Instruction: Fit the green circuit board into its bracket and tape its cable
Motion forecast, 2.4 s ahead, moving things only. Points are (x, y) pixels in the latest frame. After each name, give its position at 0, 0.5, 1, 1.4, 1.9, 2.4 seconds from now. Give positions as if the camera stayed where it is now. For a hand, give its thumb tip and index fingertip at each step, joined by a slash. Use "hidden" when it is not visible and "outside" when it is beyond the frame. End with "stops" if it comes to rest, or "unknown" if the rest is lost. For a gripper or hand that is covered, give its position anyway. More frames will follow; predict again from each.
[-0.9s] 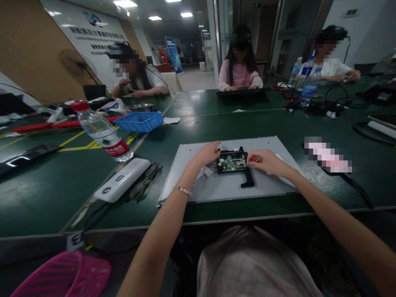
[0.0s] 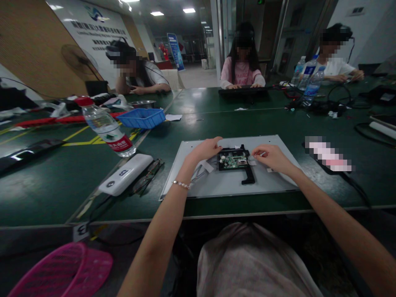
left hand: (221, 147)/(222, 139) (202, 160)/(203, 156) (204, 160)/(208, 156) (207, 158)/(210, 158) (209, 166)/(210, 159) (208, 164)/(209, 157)
right hand: (256, 157)/(252, 157) (256, 161)/(250, 161) (225, 165)/(217, 164) (217, 172)/(212, 175) (211, 192)/(211, 180) (201, 203)/(201, 179)

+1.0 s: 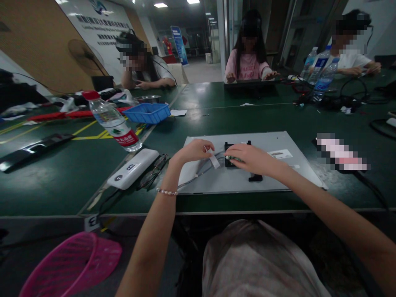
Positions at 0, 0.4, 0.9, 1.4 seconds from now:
left hand: (210, 155)/(214, 152) (213, 154)/(216, 153) (215, 162)/(216, 154) (214, 160)/(215, 152)
right hand: (233, 161)/(224, 159) (223, 168)/(218, 170) (217, 188)/(217, 175) (207, 198)/(208, 175)

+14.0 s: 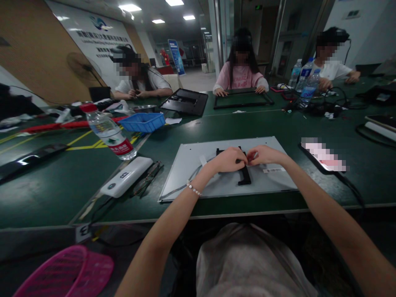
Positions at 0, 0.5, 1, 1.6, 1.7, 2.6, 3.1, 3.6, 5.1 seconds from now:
long white tape strip: (203, 160) (203, 160) (203, 160) (203, 160) (203, 160) (202, 156) (206, 160) (206, 162) (193, 156)
left hand: (244, 163)/(249, 167) (244, 161)/(249, 166) (241, 156)/(248, 159) (203, 154)/(204, 150) (202, 154)/(203, 151) (205, 166)/(206, 161) (206, 161)/(205, 155) (201, 157)/(203, 157) (197, 155)/(200, 153)
right hand: (251, 164)/(248, 163) (252, 160)/(249, 161) (253, 160)/(249, 160) (248, 151)/(246, 153) (245, 148)/(242, 149) (209, 194)/(206, 182) (215, 181)/(211, 173) (256, 154)/(252, 153) (236, 149)/(233, 150)

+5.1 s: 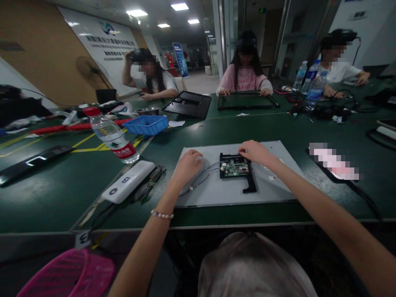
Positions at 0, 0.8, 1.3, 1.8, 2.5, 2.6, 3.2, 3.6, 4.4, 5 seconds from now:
small white tape piece: (240, 153) (259, 160) (262, 161) (264, 162) (264, 162) (264, 162) (264, 162) (264, 162) hidden hidden
left hand: (201, 160)/(204, 157) (220, 157)/(222, 145) (230, 176)/(231, 147) (228, 177)/(230, 150) (229, 178)/(228, 149) stops
right hand: (240, 154)/(238, 154) (257, 152)/(252, 149) (263, 160)/(260, 162) (255, 154)/(251, 150) (254, 153)/(252, 150) (254, 152)/(252, 151) (255, 150)/(253, 151) (249, 146)/(248, 147) (230, 154)/(228, 156) (230, 155)/(228, 156)

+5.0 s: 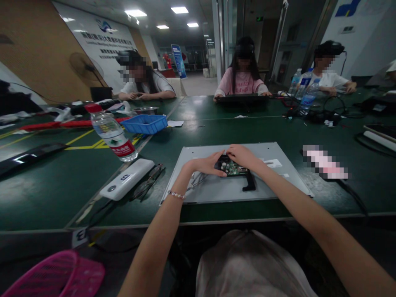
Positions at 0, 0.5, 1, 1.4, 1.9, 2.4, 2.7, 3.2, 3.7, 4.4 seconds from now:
left hand: (225, 177)/(227, 150) (226, 177)/(227, 151) (226, 177)/(229, 151) (226, 177)/(226, 152) (226, 177)/(226, 152) (226, 177)/(228, 151) (226, 176)/(226, 150) (224, 176)/(225, 151) (235, 159)/(243, 150) (240, 166)/(250, 160)
right hand: (229, 154)/(227, 156) (228, 155)/(227, 157) (228, 155)/(226, 157) (229, 155)/(226, 157) (229, 155)/(225, 156) (230, 155)/(225, 154) (232, 149)/(225, 147) (262, 156)/(258, 153) (264, 160)/(262, 158) (257, 164)/(252, 159)

